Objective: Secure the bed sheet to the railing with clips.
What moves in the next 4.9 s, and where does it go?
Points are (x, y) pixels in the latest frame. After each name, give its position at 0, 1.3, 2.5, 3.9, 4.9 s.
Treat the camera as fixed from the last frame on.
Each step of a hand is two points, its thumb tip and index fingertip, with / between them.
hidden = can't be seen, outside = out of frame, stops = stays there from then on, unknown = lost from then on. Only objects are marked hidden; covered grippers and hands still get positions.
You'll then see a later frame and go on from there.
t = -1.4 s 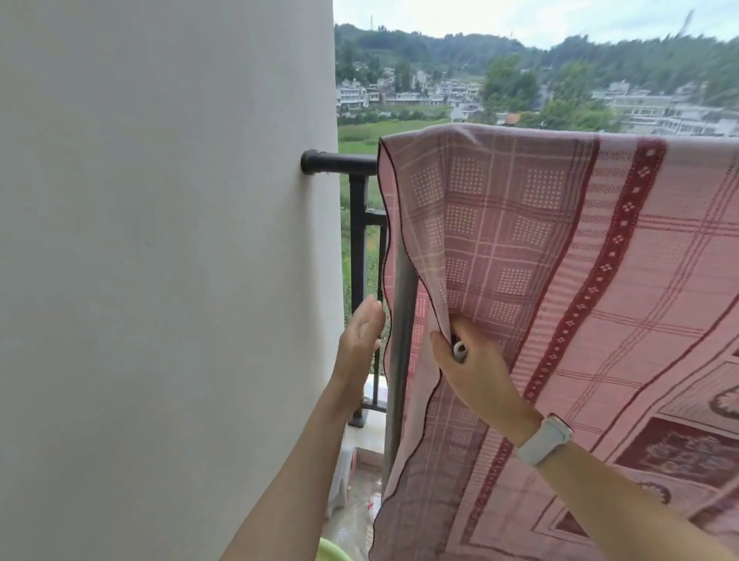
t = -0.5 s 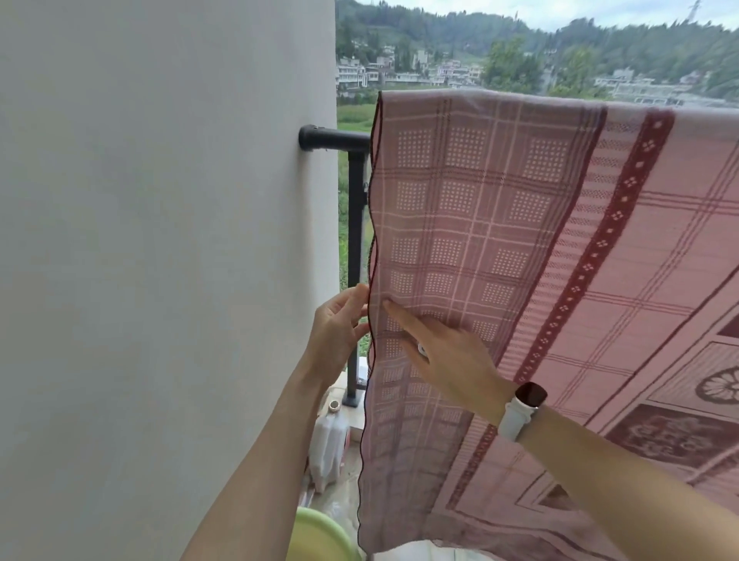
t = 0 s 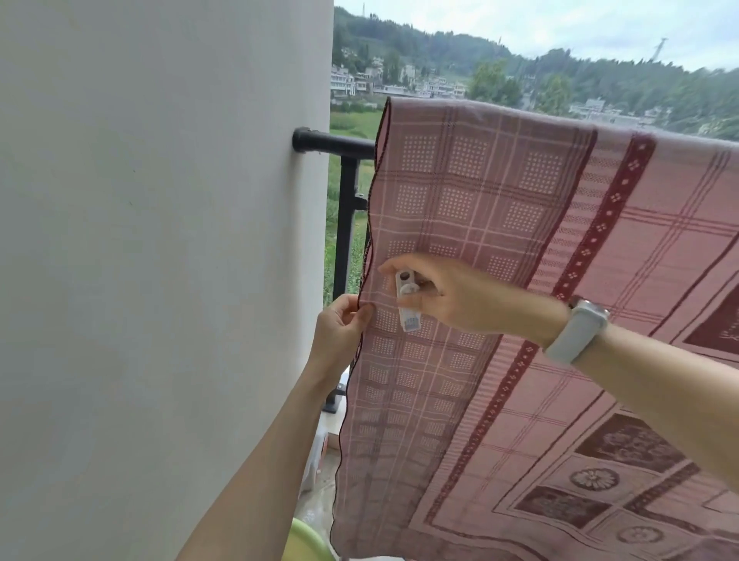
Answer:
pink patterned bed sheet: (554, 370) (541, 355) (314, 260) stops
white plastic clip: (408, 301) (374, 277) hidden hidden hidden
left hand: (374, 303)/(378, 307) (367, 307)/(373, 305) outside unknown
right hand: (391, 298)/(372, 265) (342, 273)/(353, 252) outside unknown

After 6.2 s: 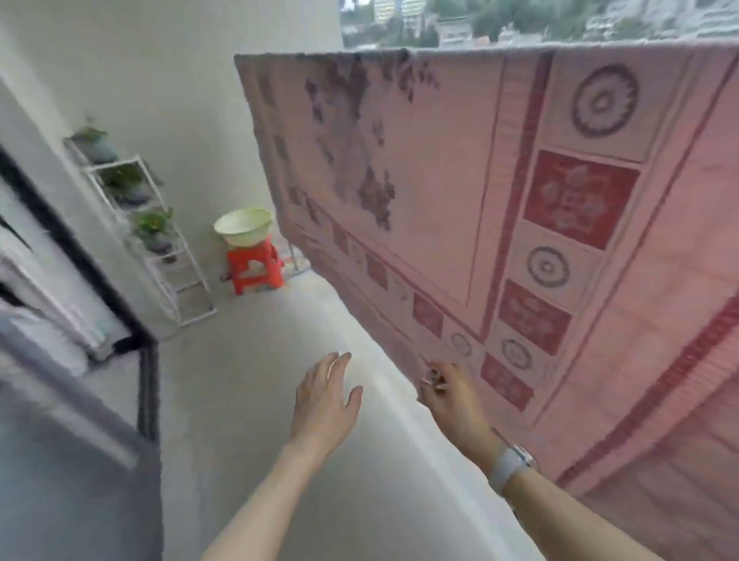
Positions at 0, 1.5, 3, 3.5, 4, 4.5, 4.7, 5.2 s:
pink patterned bed sheet: (497, 220) (497, 220) (264, 105) stops
white plastic clip: (436, 379) (249, 159) (266, 149) (266, 157) (261, 140) (263, 136) (267, 145) (266, 147)
left hand: (352, 383)/(342, 353) (220, 162)/(218, 156) (266, 144)/(271, 146) (264, 148)/(266, 147) stops
right hand: (418, 381)/(418, 366) (243, 150)/(246, 149) (261, 142)/(260, 144) (261, 153)/(264, 144) (251, 134)/(254, 134) (256, 132)/(256, 131) (260, 136)/(264, 137) (258, 138)/(260, 138)

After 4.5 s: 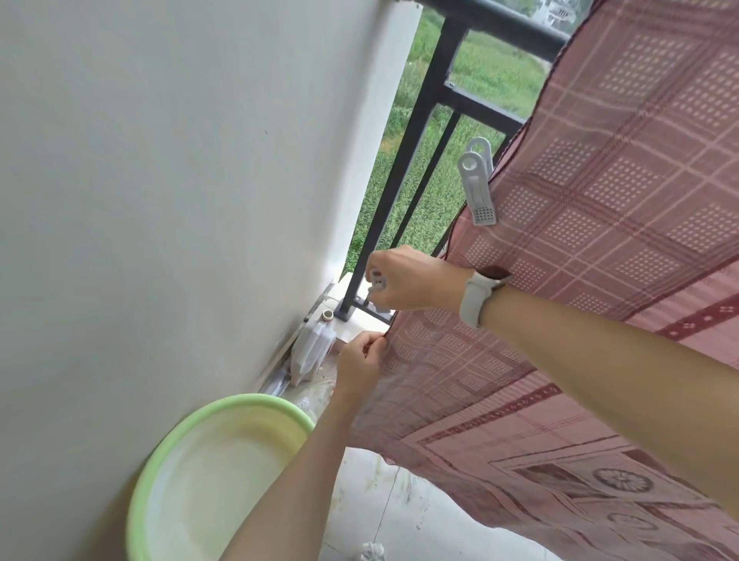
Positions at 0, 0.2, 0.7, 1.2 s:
pink patterned bed sheet: (600, 272) (601, 265) (595, 261) (606, 257)
white plastic clip: (379, 287) (384, 309) (395, 325) (392, 321)
left hand: (381, 340)/(389, 343) (382, 339)/(390, 343) (381, 337)/(388, 340) (369, 337)/(373, 326)
right hand: (376, 292)/(382, 287) (382, 299)/(388, 292) (377, 309)/(393, 309) (362, 277)/(349, 255)

